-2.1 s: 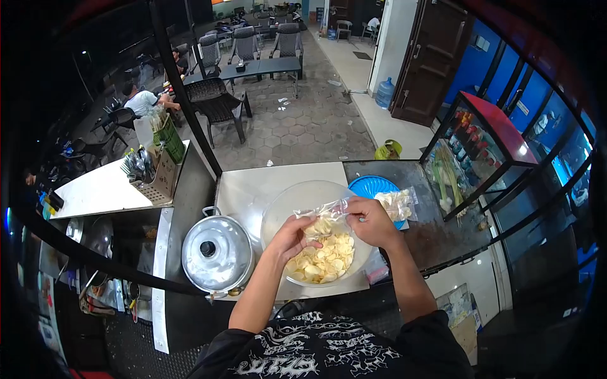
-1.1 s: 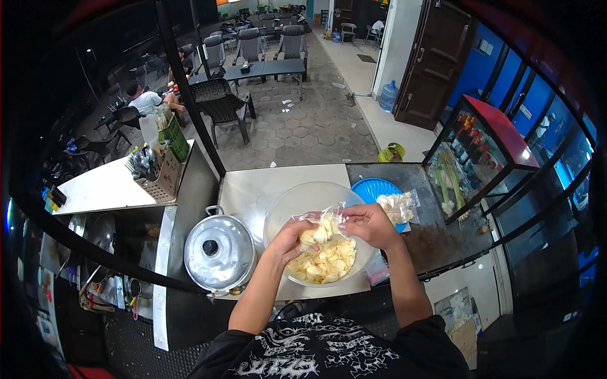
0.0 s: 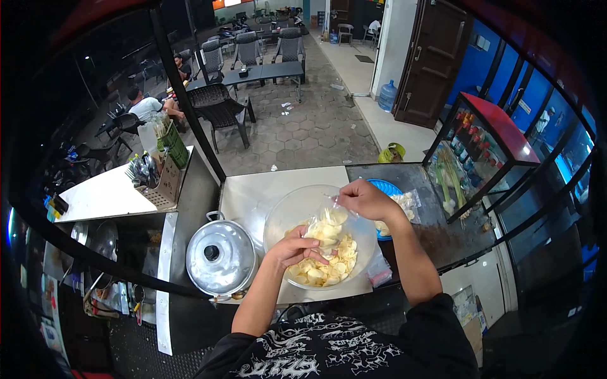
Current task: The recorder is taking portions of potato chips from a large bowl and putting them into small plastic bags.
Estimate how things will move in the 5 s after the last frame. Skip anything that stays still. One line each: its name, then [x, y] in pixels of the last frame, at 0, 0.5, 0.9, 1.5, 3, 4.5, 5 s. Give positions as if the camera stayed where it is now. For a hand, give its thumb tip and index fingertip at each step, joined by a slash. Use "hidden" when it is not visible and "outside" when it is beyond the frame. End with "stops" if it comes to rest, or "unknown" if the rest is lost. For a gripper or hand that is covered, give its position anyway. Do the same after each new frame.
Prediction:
small clear zip bag of chips: [325, 226] [300, 217] [270, 224] [296, 231] [330, 232] [335, 231] [312, 238]
left hand: [317, 240]/[329, 226] [324, 222]/[300, 203] [298, 230]/[270, 204] [317, 242]/[299, 212] [318, 211]/[326, 215] [348, 238]/[328, 217] [329, 241]/[309, 219]
right hand: [336, 199]/[346, 208] [292, 204]/[302, 216] [309, 276]/[300, 258] [330, 249]/[322, 244] [342, 217]/[338, 216] [341, 240]/[336, 231] [325, 237]/[325, 231]

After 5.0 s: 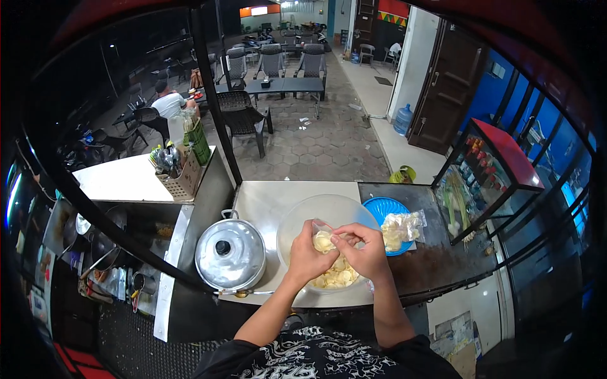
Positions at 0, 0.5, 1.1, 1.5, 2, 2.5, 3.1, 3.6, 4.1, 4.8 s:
small clear zip bag of chips: [323, 241] [332, 242] [347, 254] [349, 256] [339, 260] [322, 262] [329, 267] [377, 260] [379, 235] [382, 234]
left hand: [339, 246]/[322, 224] [349, 246]/[337, 233] [336, 238]/[338, 235] [342, 239]/[343, 239] [328, 244]/[333, 244] [313, 248]/[313, 248] [327, 250]/[326, 252] [371, 244]/[373, 243] [318, 251]/[316, 248] [279, 287]/[278, 285]
right hand: [337, 240]/[336, 235] [344, 243]/[342, 239] [355, 239]/[353, 237] [353, 242]/[353, 241] [345, 243]/[343, 243] [331, 246]/[329, 248] [336, 254]/[337, 253] [387, 251]/[385, 252] [383, 228]/[383, 228] [377, 298]/[380, 295]

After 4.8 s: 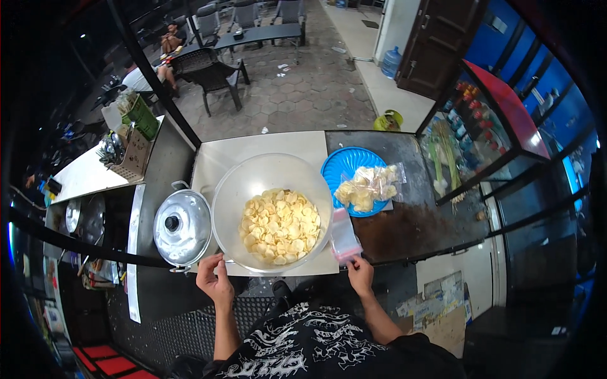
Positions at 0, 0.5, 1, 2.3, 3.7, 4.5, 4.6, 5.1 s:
small clear zip bag with red strip: hidden hidden hidden [340, 236] [377, 241] [249, 232] [249, 232] [243, 217]
left hand: [223, 262]/[221, 260] [205, 279]/[206, 283] [205, 276]/[207, 281] [338, 256]/[338, 260] [356, 253]/[358, 241] [246, 215]/[261, 219] [243, 215]/[259, 221] [242, 216]/[249, 217]
right hand: [348, 264]/[352, 260] [351, 259]/[353, 251] [351, 258]/[353, 250] [348, 252]/[346, 250] [384, 226]/[381, 229] [249, 244]/[249, 212] [246, 244]/[250, 212] [240, 229]/[245, 215]

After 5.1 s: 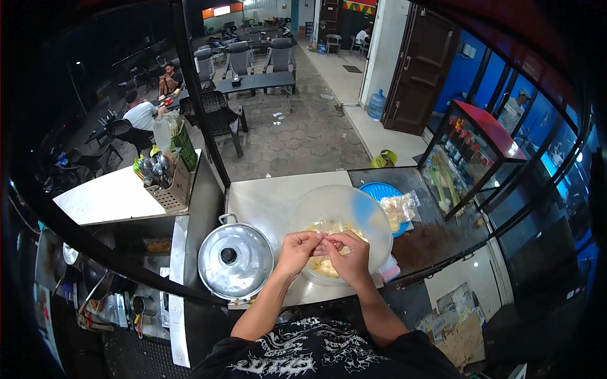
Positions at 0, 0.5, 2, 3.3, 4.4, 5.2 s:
small clear zip bag with red strip: [323, 236] [335, 234] [327, 237] [354, 245] [310, 240] [259, 255]
left hand: [322, 236]/[326, 237] [334, 232]/[335, 234] [317, 240]/[318, 237] [356, 256]/[348, 217] [327, 249]/[310, 229] [274, 268]/[255, 239]
right hand: [323, 246]/[328, 233] [339, 240]/[336, 242] [342, 246]/[332, 235] [362, 249]/[348, 235] [336, 232]/[324, 228] [315, 267]/[299, 247]

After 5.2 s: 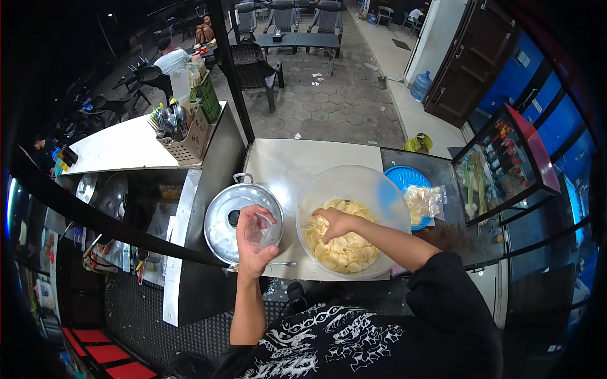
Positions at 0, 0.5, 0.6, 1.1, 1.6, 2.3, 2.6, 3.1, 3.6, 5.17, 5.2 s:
small clear zip bag with red strip: [265, 230] [283, 244] [283, 244] [350, 198] [358, 198] [352, 198] [347, 202] [324, 207] [330, 212] [361, 203] [359, 201]
handful of potato chips: hidden [311, 235] [313, 234] [376, 185] [370, 183] [352, 200] [347, 201] [324, 209] hidden [363, 207] [361, 204]
left hand: [278, 249]/[265, 211] [302, 257]/[292, 231] [302, 256]/[292, 230] [364, 217]/[344, 184] [374, 214]/[353, 186] [371, 211]/[351, 185] [367, 216]/[350, 190] [348, 215]/[330, 188] [347, 224]/[330, 189] [363, 235]/[366, 213] [362, 232]/[364, 208]
right hand: [326, 245]/[314, 220] [314, 243]/[305, 226] [319, 241]/[308, 227] [379, 197]/[370, 186] [372, 199]/[366, 189] [370, 188]/[349, 173] [379, 163]/[364, 149] [335, 252]/[332, 232] [346, 249]/[336, 233] [383, 182]/[377, 186] [386, 179]/[379, 182]

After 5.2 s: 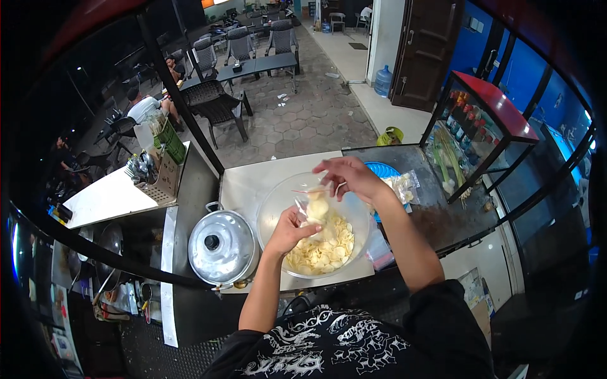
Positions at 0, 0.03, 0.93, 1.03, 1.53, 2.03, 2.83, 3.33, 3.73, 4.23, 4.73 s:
handful of potato chips: [316, 208] [314, 206] [305, 205] [302, 205] [306, 209] [314, 211] [306, 214] [307, 206] [304, 208] [300, 209] [313, 219]
left hand: [321, 234]/[321, 213] [319, 232]/[318, 209] [316, 229]/[304, 194] [316, 228]/[302, 193] [284, 200]/[283, 194] [300, 206]/[299, 203] [292, 201]/[290, 199] [306, 215]/[299, 194] [311, 221]/[311, 210] [319, 219]/[296, 190] [326, 225]/[312, 185]
right hand: [323, 180]/[320, 186] [324, 177]/[320, 182] [320, 192]/[319, 189] [319, 192]/[318, 189] [323, 196]/[318, 191] [326, 203]/[324, 201] [320, 195]/[317, 192] [325, 188]/[322, 186] [322, 197]/[321, 195] [317, 202]/[316, 200] [314, 211]/[315, 204]

